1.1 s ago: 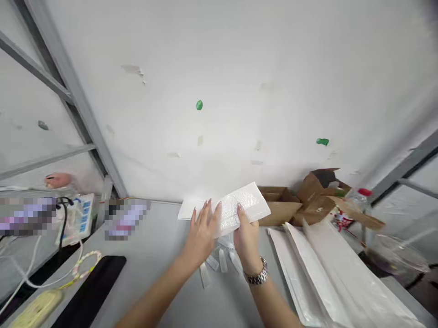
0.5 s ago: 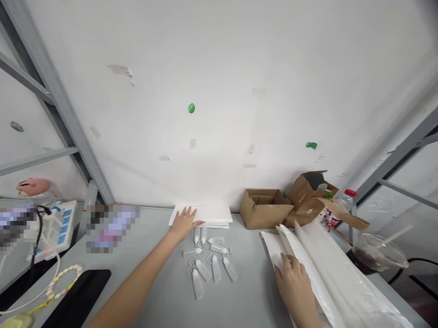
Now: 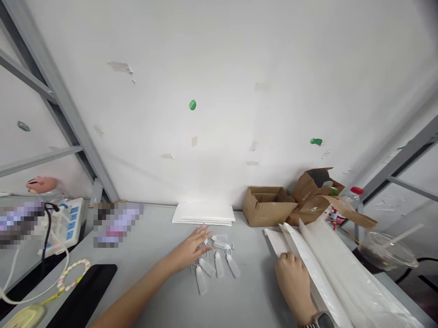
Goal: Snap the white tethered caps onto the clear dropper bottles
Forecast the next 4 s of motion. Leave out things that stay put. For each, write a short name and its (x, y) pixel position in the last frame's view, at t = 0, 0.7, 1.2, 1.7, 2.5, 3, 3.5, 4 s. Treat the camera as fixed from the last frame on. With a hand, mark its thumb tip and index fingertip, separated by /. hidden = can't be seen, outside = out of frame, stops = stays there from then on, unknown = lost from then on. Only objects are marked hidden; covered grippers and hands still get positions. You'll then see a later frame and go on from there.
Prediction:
white bubble mailer: (285, 255) (230, 254) (199, 232) (203, 226) (211, 217) (180, 209) (189, 211) (200, 212)
white bubble mailer: hidden hidden hidden hidden hidden (301, 270) (301, 270) (305, 261)
left hand: (210, 249)/(214, 233) (223, 241)/(224, 235) (192, 224)/(193, 220) (222, 251)/(233, 281) (221, 231)/(216, 218) (209, 217)/(197, 198) (183, 205)/(177, 201) (196, 222)/(188, 207)
right hand: (288, 262)/(283, 265) (255, 240)/(252, 252) (232, 298)/(239, 290) unknown

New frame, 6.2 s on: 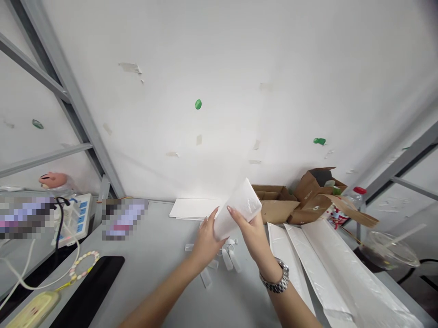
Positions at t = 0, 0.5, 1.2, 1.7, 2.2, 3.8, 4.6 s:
white bubble mailer: (236, 211) (253, 204) (202, 210) (204, 207) (204, 207) (204, 207) hidden
white bubble mailer: (287, 260) (287, 260) (285, 263) (281, 260) (227, 240) (247, 236) (202, 209)
white bubble mailer: hidden hidden (316, 263) (316, 263) (316, 263) (316, 263) (305, 255)
left hand: (229, 235)/(220, 208) (227, 230)/(223, 198) (196, 212)/(199, 203) (217, 221)/(218, 212) (230, 224)/(220, 209) (244, 257)/(242, 219) (216, 217)/(211, 202)
right hand: (233, 208)/(243, 190) (253, 202)/(257, 189) (273, 265)/(281, 255) (293, 260)/(290, 266) (255, 265)/(249, 252) unknown

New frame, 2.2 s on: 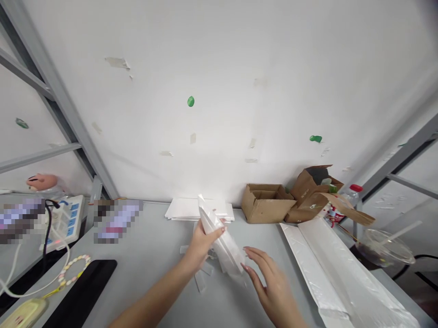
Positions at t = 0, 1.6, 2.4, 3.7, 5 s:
white bubble mailer: (222, 241) (243, 237) (198, 210) (198, 210) hidden
white bubble mailer: (311, 273) (311, 273) (301, 255) (190, 198) (196, 208)
white bubble mailer: hidden hidden (330, 259) (330, 259) (284, 245)
left hand: (225, 225)/(215, 210) (239, 259)/(237, 220) (212, 217)/(207, 202) (199, 195)/(189, 174) (217, 209)/(214, 195)

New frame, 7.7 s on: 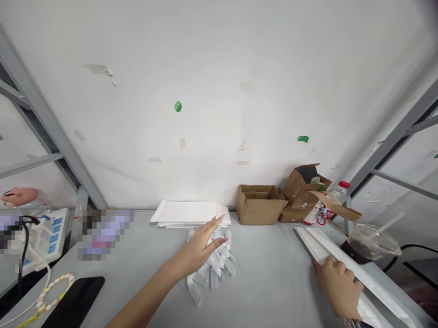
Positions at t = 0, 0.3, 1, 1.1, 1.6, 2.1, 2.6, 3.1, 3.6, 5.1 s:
white bubble mailer: (328, 269) (316, 263) (223, 233) (222, 230) (176, 191) (187, 214) (190, 212) (204, 209) (207, 211) (207, 211)
white bubble mailer: (359, 275) (359, 275) (359, 275) (359, 275) (359, 275) (350, 272) (344, 271) (345, 271) (275, 247) (209, 255)
left hand: (222, 238)/(222, 216) (224, 242)/(226, 227) (231, 227)/(228, 222) (229, 224)/(227, 219) (186, 197)/(176, 178) (202, 222)/(202, 206) (199, 209)/(195, 199) (176, 208)/(172, 205) (219, 226)/(210, 209) (182, 235)/(160, 221)
right hand: (318, 260)/(330, 267) (317, 264)/(315, 261) (249, 257)/(246, 243) (251, 256)/(248, 245) (248, 267)/(244, 259) (346, 285)/(345, 267) (342, 272)/(337, 269) (341, 267)/(334, 264) (292, 259)/(283, 247) (232, 273)/(224, 255)

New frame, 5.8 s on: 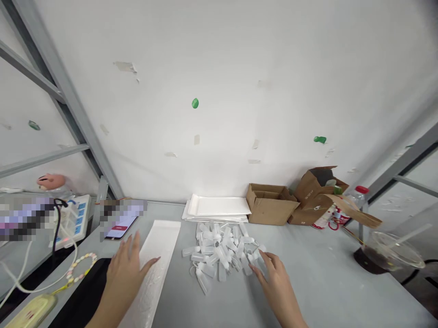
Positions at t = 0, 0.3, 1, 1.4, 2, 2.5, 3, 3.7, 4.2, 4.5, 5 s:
white bubble mailer: (152, 269) (146, 269) (147, 266) (183, 224) (218, 206) stops
clear dropper bottle: hidden hidden (248, 251) (250, 262) (229, 246) (226, 247) (224, 270) (224, 263) (225, 262) (223, 264) (220, 266)
small white bottle cap: hidden hidden hidden hidden hidden hidden (217, 256) (216, 253) (217, 253) (216, 252) (211, 248)
white cap tether: hidden hidden hidden hidden hidden hidden (206, 249) (213, 269) (218, 285) (222, 295) hidden
left hand: (160, 252)/(137, 233) (206, 287)/(194, 244) (166, 272)/(150, 251) (178, 234)/(197, 214) (220, 237)/(220, 249) (207, 230)/(209, 246) (220, 257)/(219, 250) (217, 253)/(219, 251) (221, 251)/(217, 256) (221, 254)/(218, 256) (210, 246)/(209, 245)
right hand: (254, 265)/(257, 253) (256, 266)/(253, 261) (253, 256)/(248, 249) (253, 266)/(249, 258) (229, 247)/(226, 246) (230, 246)/(224, 254) (227, 261)/(218, 278) (229, 262)/(220, 269) (228, 270)/(225, 262) (224, 267)/(215, 269) outside/(201, 306)

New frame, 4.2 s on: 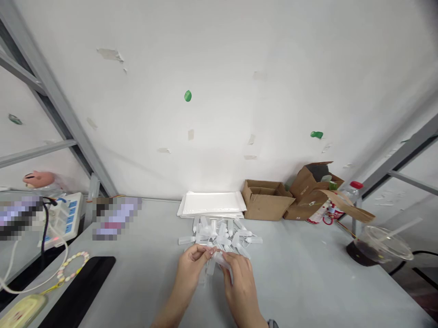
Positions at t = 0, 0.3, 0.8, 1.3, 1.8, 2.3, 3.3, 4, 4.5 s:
clear dropper bottle: (220, 259) (218, 260) (215, 262) (213, 264) (216, 253) (235, 265) (193, 266) stops
small white bottle cap: (211, 250) (211, 248) (206, 244) (199, 255) (198, 243) (209, 266) stops
white cap tether: (213, 281) (216, 290) hidden hidden hidden hidden (220, 259) (229, 275) (229, 275)
left hand: (215, 248)/(212, 252) (216, 250)/(213, 252) (205, 242)/(204, 242) (200, 256)/(202, 257) (198, 245)/(202, 241) (213, 270)/(215, 258) (196, 272)/(188, 290) (187, 265)/(186, 258) (194, 266)/(191, 255)
right hand: (223, 267)/(219, 258) (218, 263)/(210, 265) outside/(196, 301) (218, 266)/(215, 263) (218, 255)/(214, 251) (232, 267)/(231, 262) (224, 257)/(220, 256) (272, 223)/(272, 230) (256, 241)/(255, 238)

